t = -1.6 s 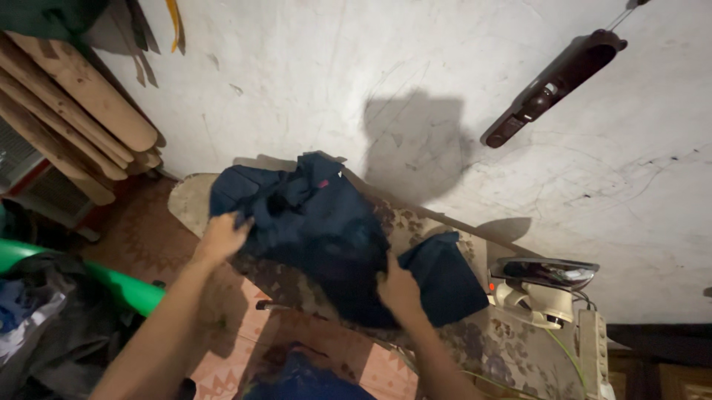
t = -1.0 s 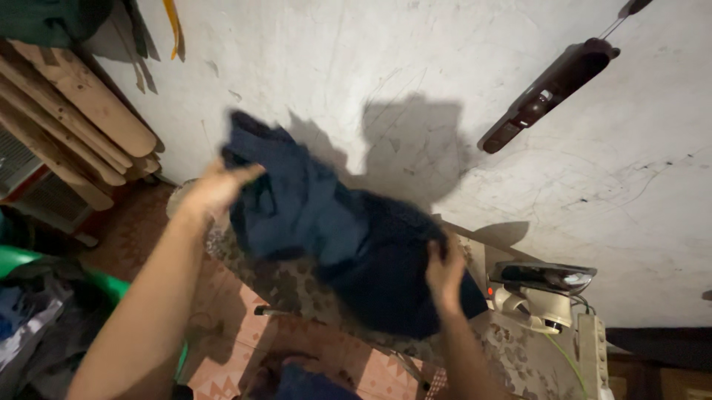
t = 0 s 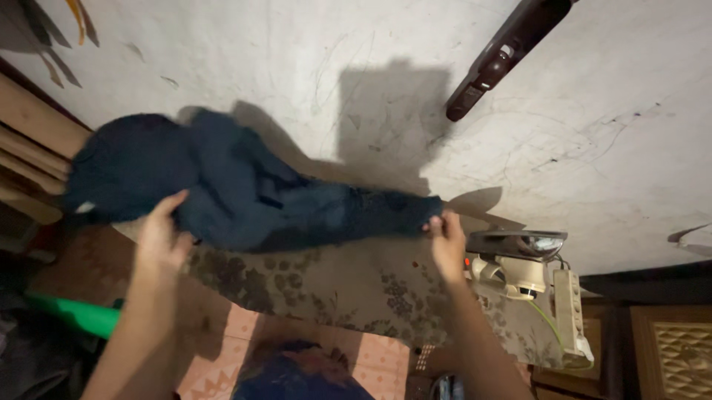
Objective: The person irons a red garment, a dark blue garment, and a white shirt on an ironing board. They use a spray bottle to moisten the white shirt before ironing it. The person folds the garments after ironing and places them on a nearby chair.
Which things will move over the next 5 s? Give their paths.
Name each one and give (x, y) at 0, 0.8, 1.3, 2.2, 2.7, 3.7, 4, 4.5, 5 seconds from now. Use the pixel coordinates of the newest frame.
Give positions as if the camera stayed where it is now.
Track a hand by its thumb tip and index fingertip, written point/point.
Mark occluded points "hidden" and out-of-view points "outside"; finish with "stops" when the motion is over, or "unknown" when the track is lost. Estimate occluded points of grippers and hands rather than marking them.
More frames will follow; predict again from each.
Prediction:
dark blue trousers: (239, 200) (257, 228) (262, 230) (286, 207) (264, 229) (261, 224) stops
cream clothes iron with green cord: (514, 261) (514, 261) (514, 261) (514, 261) (514, 261) (377, 278) (372, 285) (379, 270) (375, 220)
left hand: (184, 194)/(192, 185) (183, 283)/(157, 280) (207, 305)/(202, 263) (195, 266)/(198, 232) (239, 280)/(217, 270) (267, 272)/(225, 277) (283, 281)/(247, 270) (319, 325)/(322, 300) (323, 344)/(320, 304)
right hand: (433, 219)/(434, 222) (425, 283)/(430, 287) (450, 264)/(446, 268) (482, 274)/(477, 268) (439, 307)/(447, 304) (363, 288)/(375, 270) (367, 294)/(375, 274) (374, 278)/(393, 261) (365, 211)/(387, 210)

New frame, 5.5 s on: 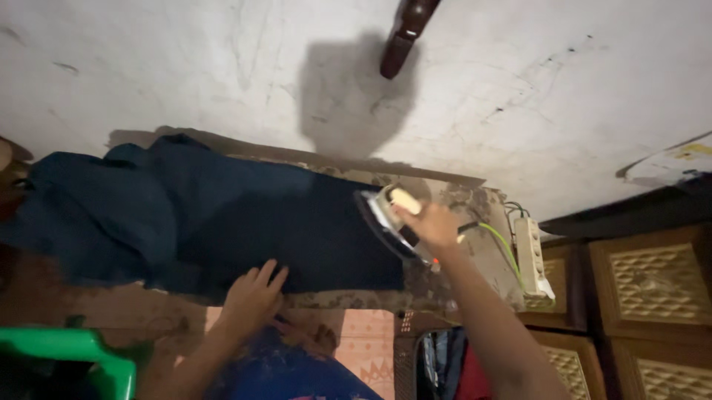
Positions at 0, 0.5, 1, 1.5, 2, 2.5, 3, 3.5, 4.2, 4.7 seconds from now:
dark blue trousers: (211, 220) (211, 220) (232, 221) (248, 224) (243, 215) (271, 200) (264, 219) (192, 221) stops
cream clothes iron with green cord: (400, 222) (516, 212) (516, 238) (516, 238) (516, 238) (516, 238) (516, 238) (508, 210) (267, 234) (349, 233)
left hand: (278, 299)/(283, 270) (338, 289)/(341, 253) (377, 258)/(386, 244) (236, 240)/(187, 257) (191, 219)/(192, 207) (183, 240)/(149, 212) (142, 271)/(126, 264) (238, 272)/(214, 277) (218, 289)/(201, 291) (244, 284)/(224, 269)
right hand: (394, 209)/(417, 211) (515, 226)/(521, 218) (484, 269)/(469, 267) (437, 274)/(415, 272) (412, 239)/(405, 233) (445, 248)/(459, 241) (447, 276)/(463, 275) (488, 236)/(506, 225) (262, 238)/(281, 223) (350, 237)/(364, 220)

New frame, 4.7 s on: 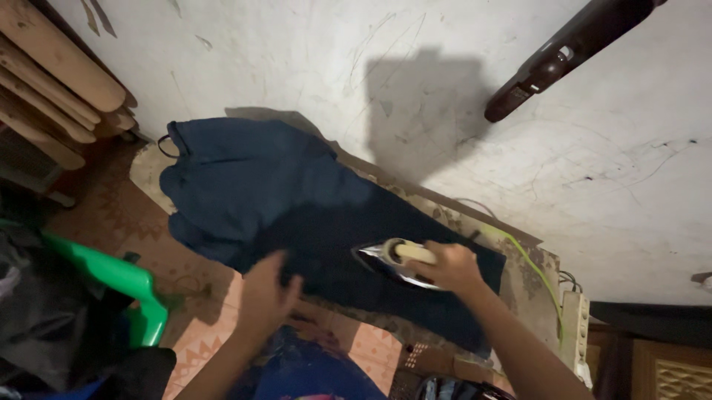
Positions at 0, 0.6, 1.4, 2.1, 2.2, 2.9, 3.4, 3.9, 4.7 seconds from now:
dark blue trousers: (311, 217) (311, 217) (293, 214) (275, 221) (269, 225) (262, 184) (298, 206) (309, 229) (271, 218)
cream clothes iron with green cord: (407, 261) (342, 194) (345, 215) (271, 185) (251, 187) (277, 201) (456, 279) (594, 297) (571, 318)
left hand: (298, 278)/(284, 258) (322, 315)/(325, 276) (205, 182)/(204, 175) (182, 185)/(166, 165) (175, 181)/(158, 163) (185, 182)/(177, 146) (332, 293)/(357, 267) (359, 309)/(366, 300) (323, 239)/(327, 223)
right hand: (408, 265)/(424, 252) (338, 192)/(360, 185) (349, 214)/(372, 215) (279, 194)/(304, 190) (259, 203)/(281, 194) (295, 215)/(316, 202) (458, 275)/(472, 280) (568, 302)/(576, 294) (428, 284)/(442, 275)

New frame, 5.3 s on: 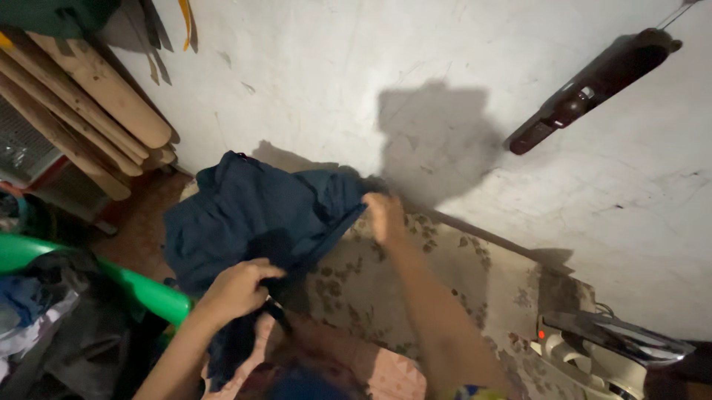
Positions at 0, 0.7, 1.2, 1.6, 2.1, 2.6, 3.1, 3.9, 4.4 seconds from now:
dark blue trousers: (261, 222) (322, 261) (334, 268) (316, 268) (331, 237) (337, 245) (339, 252) (334, 242) (334, 242)
cream clothes iron with green cord: (606, 356) (606, 356) (606, 356) (606, 356) (606, 356) (606, 356) (628, 354) (345, 308) (502, 338)
left hand: (259, 293)/(283, 272) (304, 230)/(314, 209) (265, 233)/(259, 212) (319, 157)/(317, 139) (330, 183)/(321, 151) (284, 287)/(296, 281) (287, 306)/(282, 289) (260, 307)/(250, 287) (374, 314)/(363, 274)
right hand: (371, 208)/(363, 198) (431, 261)/(422, 247) (461, 330)/(468, 326) (463, 313)/(465, 298) (499, 283)/(513, 265) (500, 354)/(506, 366) (560, 359)/(577, 357) (329, 297)/(348, 286) (491, 325)/(501, 316)

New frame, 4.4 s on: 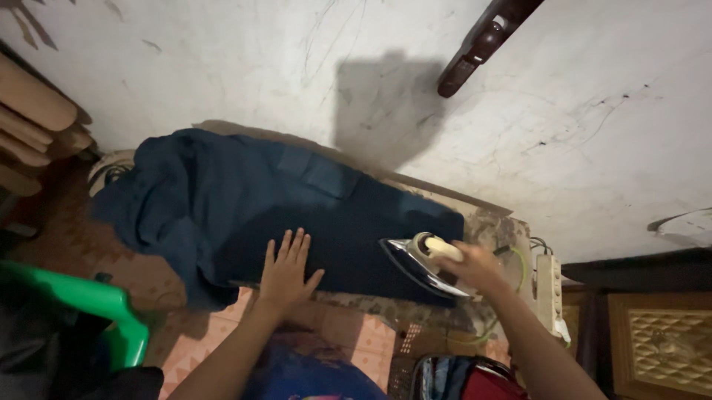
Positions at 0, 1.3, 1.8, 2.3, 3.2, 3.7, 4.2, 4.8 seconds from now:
dark blue trousers: (284, 211) (284, 211) (252, 223) (273, 228) (263, 205) (263, 205) (266, 200) (248, 201)
cream clothes iron with green cord: (432, 262) (295, 210) (222, 156) (134, 137) (374, 236) (527, 252) (547, 275) (525, 266)
left hand: (322, 269)/(305, 232) (227, 217)/(195, 191) (128, 182)/(117, 167) (110, 163)/(101, 155) (309, 247)/(298, 219) (333, 267)/(326, 238) (242, 274)/(209, 275) (195, 257)/(198, 267)
right hand: (433, 259)/(442, 250) (305, 218)/(330, 213) (252, 173)/(276, 173) (165, 162)/(192, 154) (386, 233)/(396, 231) (532, 247)/(531, 242) (513, 281)/(522, 274) (241, 329)/(249, 297)

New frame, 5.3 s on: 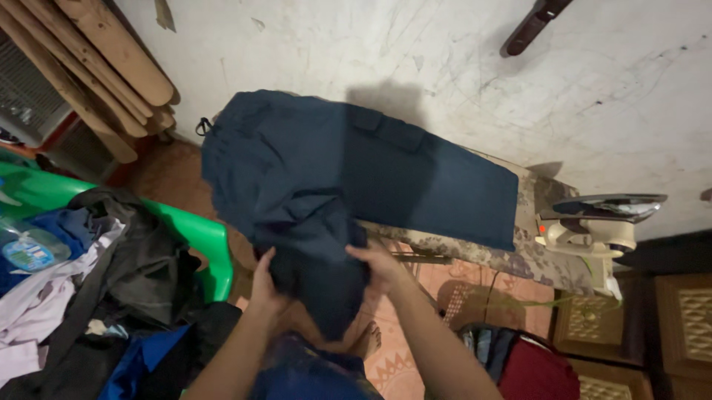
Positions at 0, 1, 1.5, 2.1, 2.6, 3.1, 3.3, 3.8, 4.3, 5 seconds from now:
dark blue trousers: (328, 178) (341, 186) (350, 184) (354, 175) (346, 185) (355, 177) (347, 187) (347, 185) (361, 184) (360, 187)
left hand: (266, 248)/(288, 242) (279, 232)/(308, 244) (271, 229)/(288, 233) (309, 136)/(297, 108) (362, 191)/(357, 166) (322, 199)/(331, 174) (320, 228)/(330, 216) (364, 137)/(366, 121) (392, 113)/(388, 100) (290, 145)/(285, 126)
right hand: (351, 246)/(349, 228) (449, 249)/(444, 228) (503, 211)/(501, 199) (499, 200)/(501, 185) (524, 183)/(534, 183) (531, 226)/(533, 229) (513, 257)/(522, 255) (508, 196)/(512, 191) (538, 179)/(546, 171) (463, 210)/(480, 183)

